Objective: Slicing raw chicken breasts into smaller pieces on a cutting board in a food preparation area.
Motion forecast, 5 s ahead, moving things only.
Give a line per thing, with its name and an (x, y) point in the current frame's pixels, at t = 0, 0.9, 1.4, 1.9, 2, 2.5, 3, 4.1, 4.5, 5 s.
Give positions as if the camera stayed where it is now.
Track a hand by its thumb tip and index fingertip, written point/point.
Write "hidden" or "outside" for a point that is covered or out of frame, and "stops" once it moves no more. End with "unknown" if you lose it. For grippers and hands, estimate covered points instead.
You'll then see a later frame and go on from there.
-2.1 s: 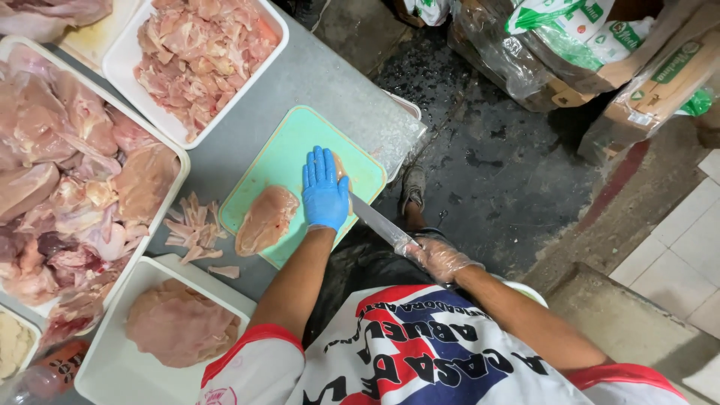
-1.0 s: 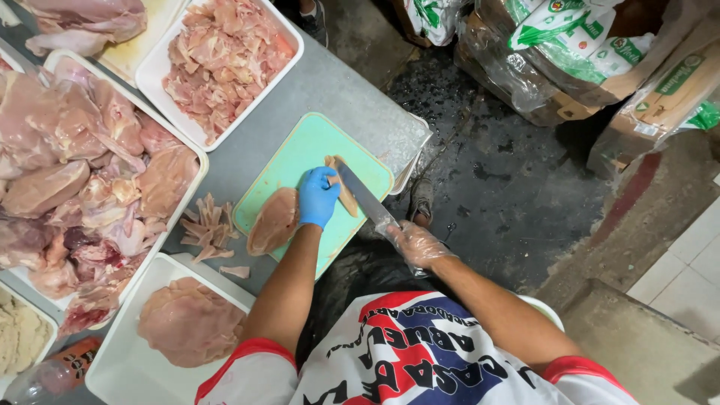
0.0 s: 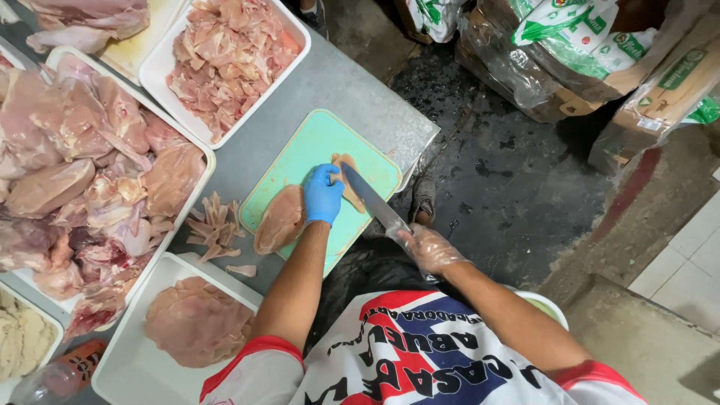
large kitchen knife: (381, 211) (421, 220) (409, 221) (386, 225) (392, 223) (379, 210) (380, 222) (369, 268) (393, 259) (405, 227)
small chicken fillet: (349, 183) (339, 155) (320, 146) (320, 146) (320, 146) (320, 146) (320, 146) (320, 146) (320, 146) hidden
raw chicken breast: (280, 218) (280, 218) (339, 202) (329, 215) (335, 212) (342, 210) (343, 208) (343, 209) (340, 231) (326, 237)
left hand: (337, 183)/(338, 175) (325, 163)/(312, 148) (353, 195)/(327, 173) (343, 226)/(332, 198) (350, 222)/(342, 194) (358, 218)/(352, 190) (360, 217)/(355, 188) (357, 215)/(353, 185) (345, 197)/(353, 192) (313, 171)/(314, 156)
right hand: (398, 233)/(408, 239) (442, 250)/(447, 255) (430, 250)/(439, 259) (403, 244)/(411, 247) (410, 244)/(416, 250) (392, 221)/(402, 239) (392, 231)/(398, 234) (388, 278)/(403, 281) (422, 268)/(441, 263) (425, 251)/(436, 253)

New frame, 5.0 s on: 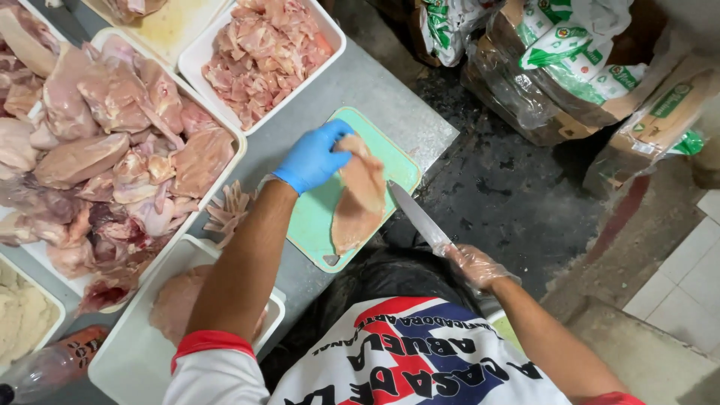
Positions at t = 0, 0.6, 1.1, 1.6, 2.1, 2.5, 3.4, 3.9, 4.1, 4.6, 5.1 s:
large kitchen knife: (423, 223) (398, 198) (383, 197) (377, 212) (372, 226) (367, 245) (405, 262) (359, 254) (386, 280) (415, 220) (403, 208)
raw chicken breast: (353, 222) (362, 197) (359, 197) (361, 195) (361, 194) (362, 195) (359, 213) (359, 213) (359, 213) (359, 213) (363, 203)
thin chicken slice: (362, 171) (356, 133) (356, 133) (356, 133) (356, 133) (356, 133) (356, 133) (356, 133) (356, 133) hidden hidden
thin chicken slice: hidden hidden hidden hidden hidden hidden (327, 197) (278, 232) (267, 223) (349, 136) (356, 136)
left hand: (346, 156)/(348, 142) (380, 215)/(375, 185) (378, 214)/(377, 186) (379, 214)/(378, 185) (380, 215)/(378, 184) (382, 216)/(376, 183) (322, 195)/(318, 194) (272, 237)/(266, 234) (271, 227)/(264, 222) (332, 149)/(318, 132) (383, 223)/(376, 192)
right hand: (444, 244)/(451, 251) (413, 213)/(415, 234) (394, 207)/(408, 229) (390, 219)/(401, 235) (383, 235)/(396, 249) (377, 253)/(391, 266) (432, 273)/(451, 276) (376, 264)/(399, 281) (407, 282)/(432, 288) (430, 242)/(434, 260) (420, 225)/(421, 241)

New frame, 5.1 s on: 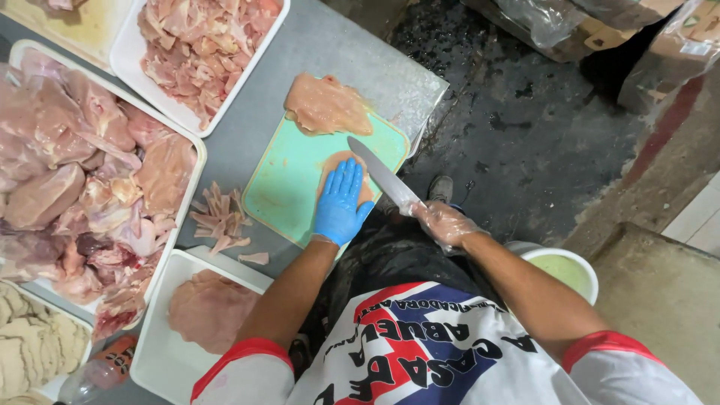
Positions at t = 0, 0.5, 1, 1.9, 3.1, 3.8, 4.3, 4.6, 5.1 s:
large kitchen knife: (389, 182) (382, 180) (370, 188) (362, 214) (391, 297) (351, 245) (362, 288) (349, 253) (349, 259)
thin chicken slice: hidden hidden hidden hidden hidden (279, 208) (256, 219) (269, 227) (297, 216)
left hand: (372, 200)/(359, 168) (369, 199)/(360, 168) (368, 201)/(361, 169) (368, 200)/(362, 167) (349, 181)/(341, 168) (255, 194)/(236, 188) (243, 221)/(225, 217) (261, 229)/(248, 223) (307, 215)/(273, 203)
right hand: (409, 202)/(416, 214) (402, 195)/(415, 210) (386, 200)/(399, 211) (369, 225)/(384, 236) (416, 313)/(430, 311) (369, 272)/(386, 269) (385, 307)/(404, 292) (374, 280)/(391, 272) (367, 273)/(393, 276)

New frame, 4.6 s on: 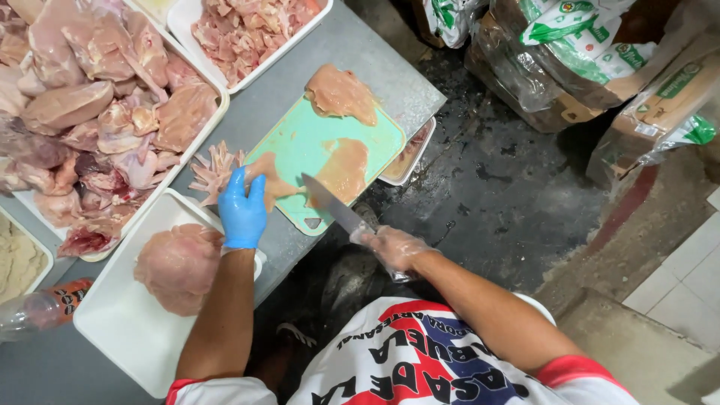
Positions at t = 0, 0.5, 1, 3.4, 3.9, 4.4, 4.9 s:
large kitchen knife: (340, 211) (337, 222) (340, 214) hidden hidden (417, 121) (384, 138)
raw chicken breast: (342, 171) (342, 171) (342, 171) (363, 135) (173, 281) (147, 316) (152, 324)
thin chicken slice: (270, 180) (295, 186) (273, 189) hidden hidden hidden hidden
small chicken scrap: hidden hidden hidden hidden (256, 232) (256, 232) (266, 215)
left hand: (262, 179)/(252, 171) (305, 184)/(276, 171) (260, 183)/(259, 183) (356, 126)/(336, 116) (182, 258)/(146, 266) (190, 264)/(133, 285) (281, 215)/(279, 210)

